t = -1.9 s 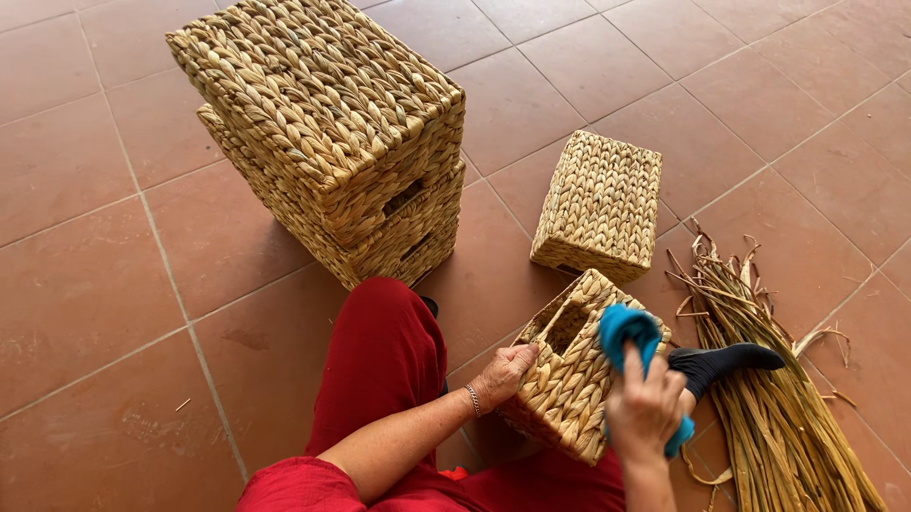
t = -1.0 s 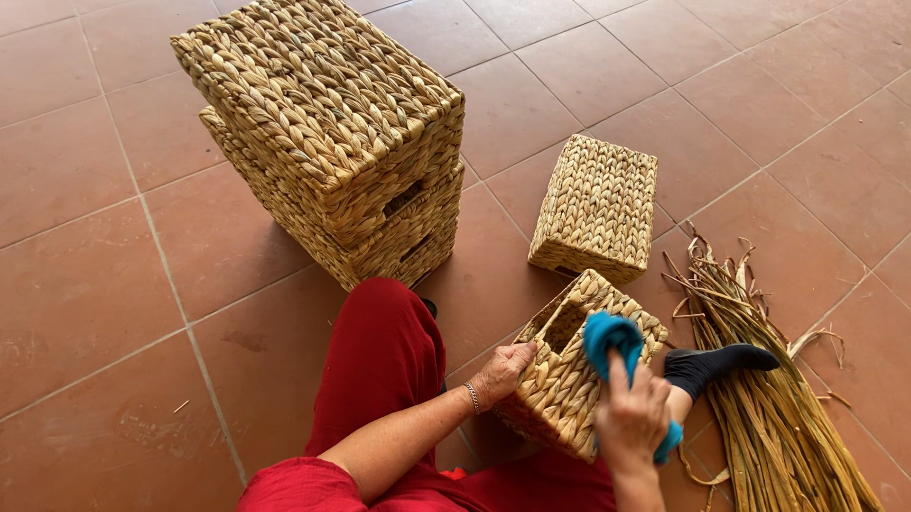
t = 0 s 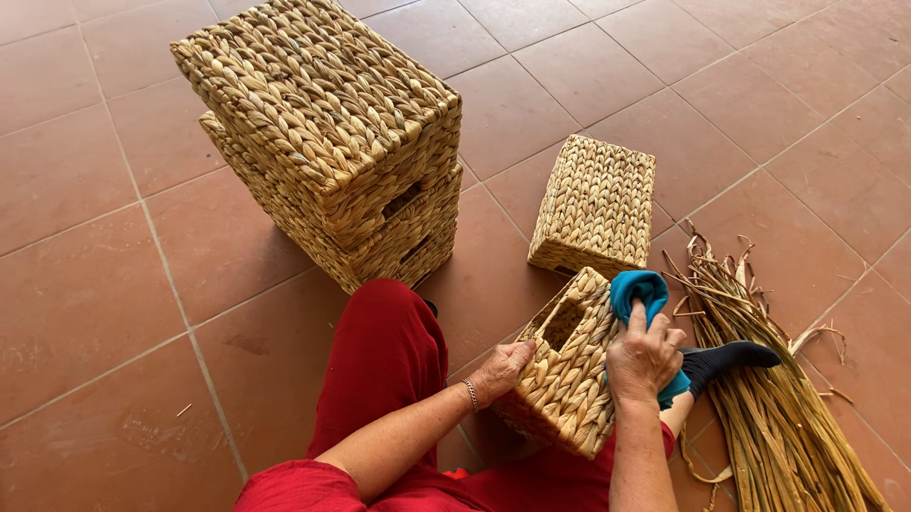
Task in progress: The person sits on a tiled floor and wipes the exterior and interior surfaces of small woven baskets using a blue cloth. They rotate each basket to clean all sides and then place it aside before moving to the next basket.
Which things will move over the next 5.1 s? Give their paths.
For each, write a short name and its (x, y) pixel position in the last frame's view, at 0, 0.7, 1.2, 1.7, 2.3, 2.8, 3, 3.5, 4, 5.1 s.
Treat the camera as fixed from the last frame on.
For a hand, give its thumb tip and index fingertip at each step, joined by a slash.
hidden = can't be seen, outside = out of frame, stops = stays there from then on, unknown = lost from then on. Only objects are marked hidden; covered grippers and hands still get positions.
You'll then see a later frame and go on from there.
small woven basket: (574, 363) (570, 375) (583, 363) (570, 384) (584, 380) (563, 394) (549, 392) (559, 401) (573, 387) (550, 383)
blue cloth: (642, 304) (658, 311) (548, 424) (649, 317) (644, 408) (591, 355) (641, 335) (598, 360) (506, 427) (650, 336)
left hand: (534, 341)/(548, 358) (513, 365)/(525, 374) (512, 363)/(519, 384) (517, 362)/(532, 368) (541, 358)/(544, 374) (478, 394)/(481, 400) (474, 390)/(475, 401) (483, 394)/(475, 413) (476, 376)/(468, 405) (469, 363)/(463, 386)
right hand: (629, 333)/(638, 306) (641, 338)/(648, 315) (556, 463)/(548, 422) (644, 328)/(663, 313) (630, 437)/(653, 410) (594, 378)/(597, 365) (618, 358)/(631, 341) (599, 390)/(602, 374) (510, 454)/(505, 423) (631, 356)/(645, 340)

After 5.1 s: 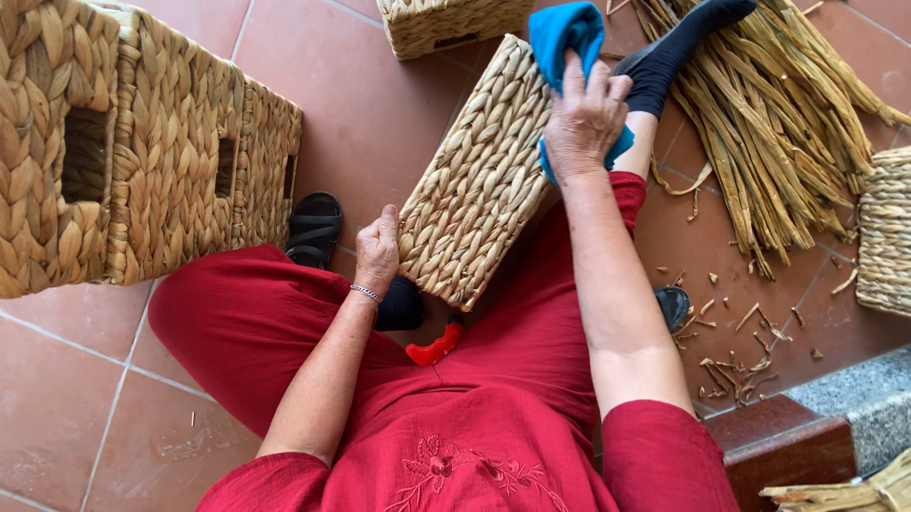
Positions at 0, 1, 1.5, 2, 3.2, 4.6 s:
small woven basket: (487, 174) (493, 159) (474, 176) (502, 182) (502, 208) (494, 196)
blue cloth: (569, 51) (443, 260) (577, 70) (651, 100) (467, 263) (454, 253)
left hand: (391, 210)/(403, 234) (384, 205)/(404, 223) (391, 199)/(403, 202) (451, 149)/(459, 169) (415, 242)/(432, 233) (392, 219)/(413, 238)
right hand: (556, 93)/(564, 61) (470, 274)/(453, 253) (571, 106)/(588, 74) (649, 122)/(658, 97) (493, 298)/(472, 267) (475, 287)/(465, 250)

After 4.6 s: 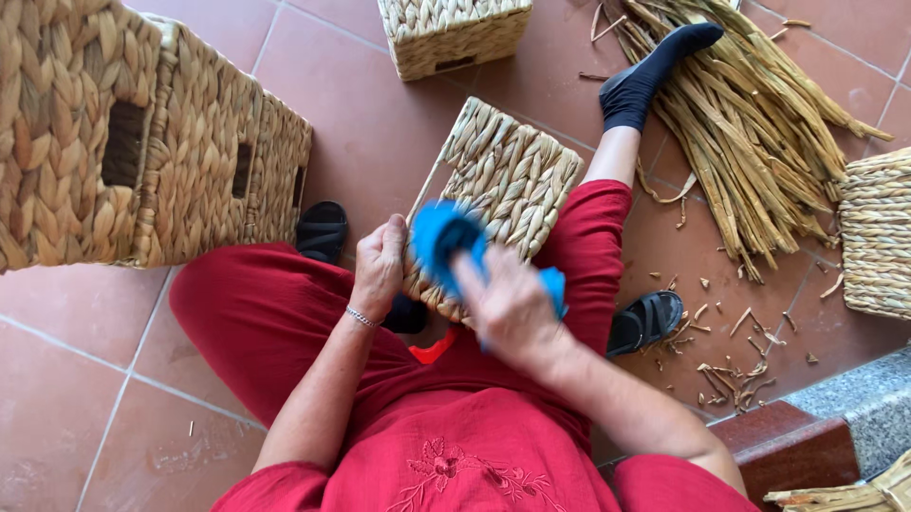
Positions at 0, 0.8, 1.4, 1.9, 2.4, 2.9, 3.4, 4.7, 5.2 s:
small woven basket: (492, 202) (492, 212) (460, 256) (514, 201) (503, 213) (511, 186) (491, 206) (501, 201) (511, 187)
blue cloth: (455, 247) (442, 319) (479, 237) (669, 207) (469, 228) (446, 260) (564, 109) (507, 178) (442, 290)
left hand: (396, 222)/(416, 242) (395, 227)/(417, 244) (426, 162)/(438, 180) (431, 224)/(436, 235) (411, 268)/(422, 270) (413, 243)/(421, 245) (415, 238)/(419, 248) (418, 234)/(425, 245) (414, 233)/(426, 243)
right hand: (475, 281)/(466, 244) (474, 333)/(453, 305) (510, 266)/(498, 232) (643, 256)/(642, 247) (496, 243)/(492, 219) (457, 285)/(459, 255) (537, 152)/(559, 119) (530, 211)/(520, 191) (466, 311)/(448, 288)

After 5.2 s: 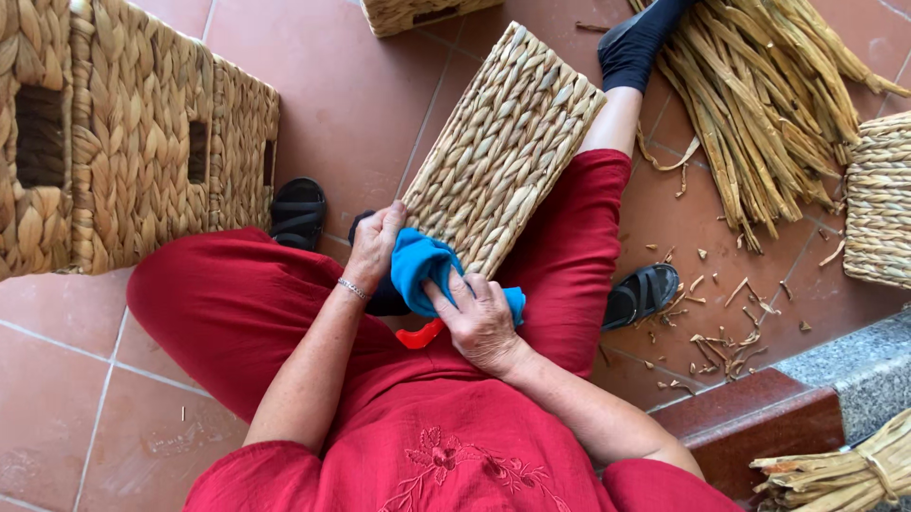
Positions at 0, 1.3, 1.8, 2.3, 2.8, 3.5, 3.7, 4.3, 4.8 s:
small woven basket: (501, 154) (536, 110) (496, 174) (493, 160) (486, 177) (484, 173) (495, 154) (487, 162) (481, 164)
blue cloth: (428, 272) (573, 189) (460, 233) (417, 256) (493, 100) (501, 100) (424, 256) (474, 150) (495, 87)
left hand: (398, 207)/(412, 217) (422, 201)/(424, 198) (401, 201)/(418, 222) (395, 189)/(414, 202) (401, 182)/(420, 186) (400, 178)/(421, 181) (399, 172)/(421, 182) (398, 170)/(418, 175) (399, 167)/(420, 170)
right hand: (455, 292)/(435, 269) (563, 227)/(591, 194) (506, 261)/(480, 228) (450, 285)/(426, 252) (504, 157)/(492, 119) (514, 153)/(503, 116) (458, 288)/(433, 253) (496, 201)/(481, 166) (523, 134)/(510, 99)

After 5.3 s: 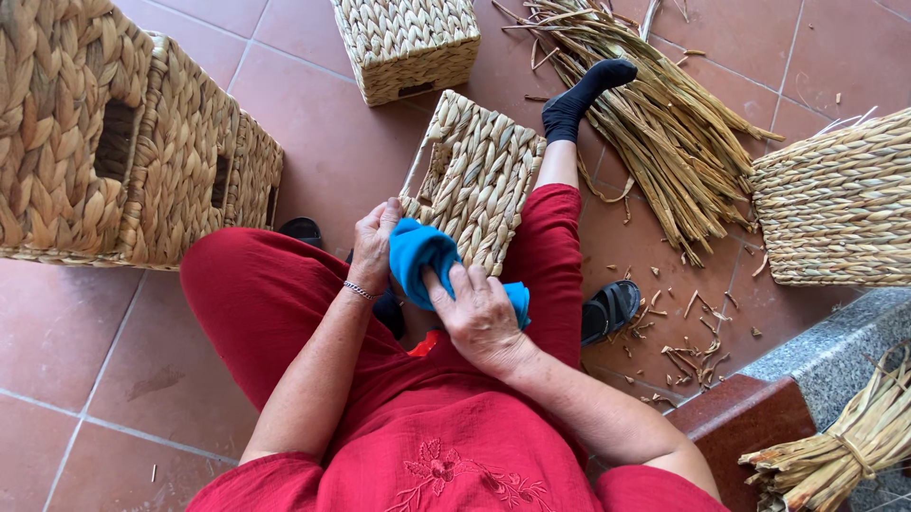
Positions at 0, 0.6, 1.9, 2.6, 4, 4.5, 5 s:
small woven basket: (470, 185) (465, 200) (425, 260) (434, 209) (395, 223) (406, 221) (403, 214)
blue cloth: (427, 262) (473, 159) (468, 240) (540, 135) (474, 165) (365, 237) (447, 208)
left hand: (392, 200)/(410, 209) (393, 207)/(410, 213) (397, 216)/(397, 244) (337, 226)/(347, 244) (358, 245)/(295, 226) (334, 247)/(294, 223) (420, 323)/(484, 327)
right hand: (452, 292)/(431, 260) (487, 199)/(478, 174) (473, 276)/(481, 240) (527, 150)/(537, 133) (475, 189)/(474, 165) (402, 259)/(377, 232) (453, 243)/(448, 215)

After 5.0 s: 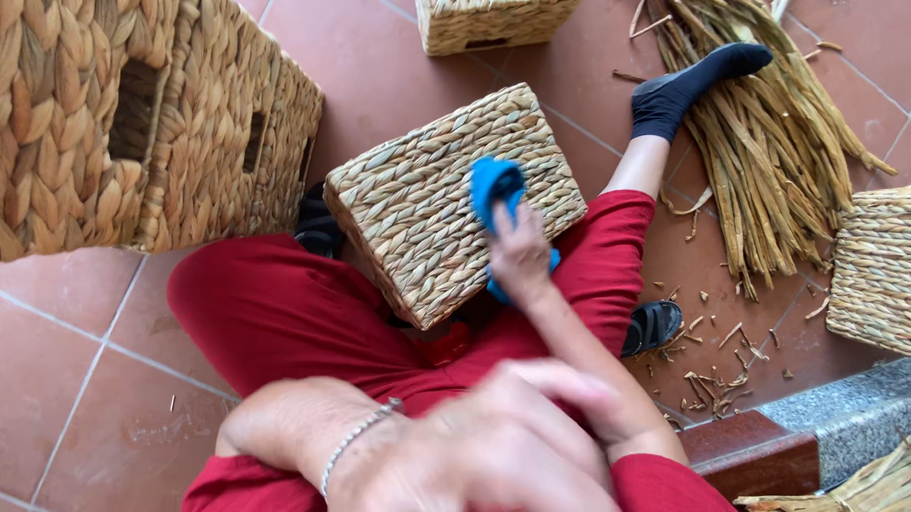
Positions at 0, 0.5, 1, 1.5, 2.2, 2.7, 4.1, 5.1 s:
small woven basket: (453, 203) (453, 203) (453, 203) (450, 212) (438, 211) (444, 206) (434, 206) (418, 210)
blue cloth: (500, 195) (578, 160) (427, 240) (544, 131) (559, 133) (422, 256) (416, 268) (546, 149)
left hand: outside outside (479, 418)/(499, 374) (427, 294)/(358, 229) (424, 312)/(349, 232) (409, 334)/(342, 237) (392, 329)/(342, 236) (288, 187)/(317, 182)
right hand: (498, 234)/(500, 205) (552, 184)/(566, 159) (460, 274)/(446, 240) (523, 152)/(531, 132) (539, 156)/(546, 125) (451, 288)/(438, 260) (451, 297)/(432, 269) (541, 173)/(546, 149)

